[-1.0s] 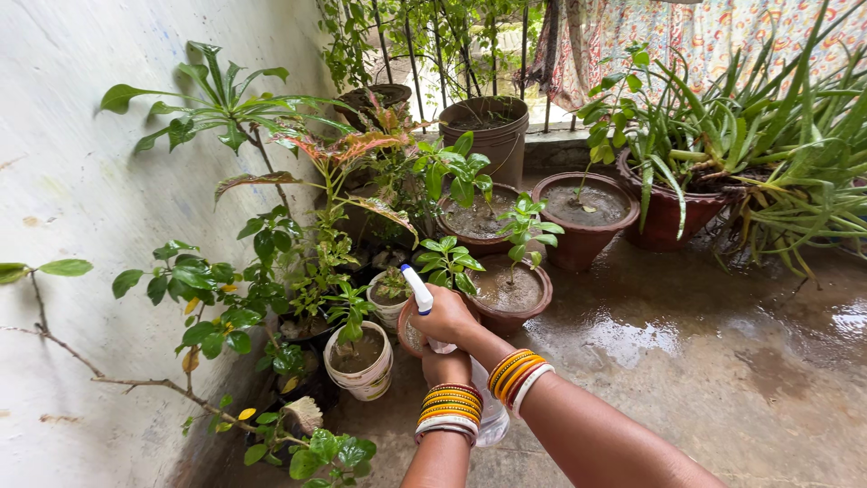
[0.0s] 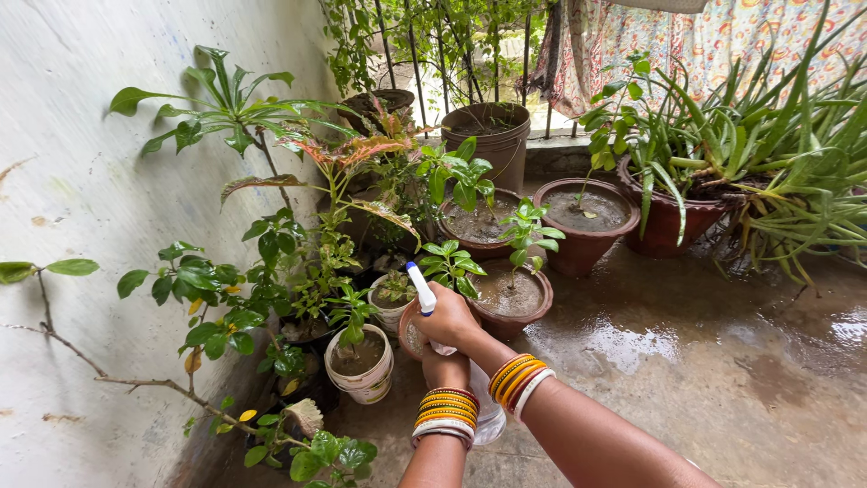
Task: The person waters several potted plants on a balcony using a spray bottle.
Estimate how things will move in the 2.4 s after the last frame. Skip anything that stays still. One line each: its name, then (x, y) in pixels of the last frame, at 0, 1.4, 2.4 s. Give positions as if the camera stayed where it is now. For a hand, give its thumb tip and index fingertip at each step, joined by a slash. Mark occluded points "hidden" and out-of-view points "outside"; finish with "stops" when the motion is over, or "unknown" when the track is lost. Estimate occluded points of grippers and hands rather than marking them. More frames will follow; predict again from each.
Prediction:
clear spray bottle with white and blue nozzle: (461, 362) (472, 287) (462, 289)
left hand: (462, 334)/(436, 332) (474, 250)/(452, 256) (463, 251)/(445, 248)
right hand: (416, 316)/(423, 304) (425, 223)/(434, 206) (413, 226)/(425, 203)

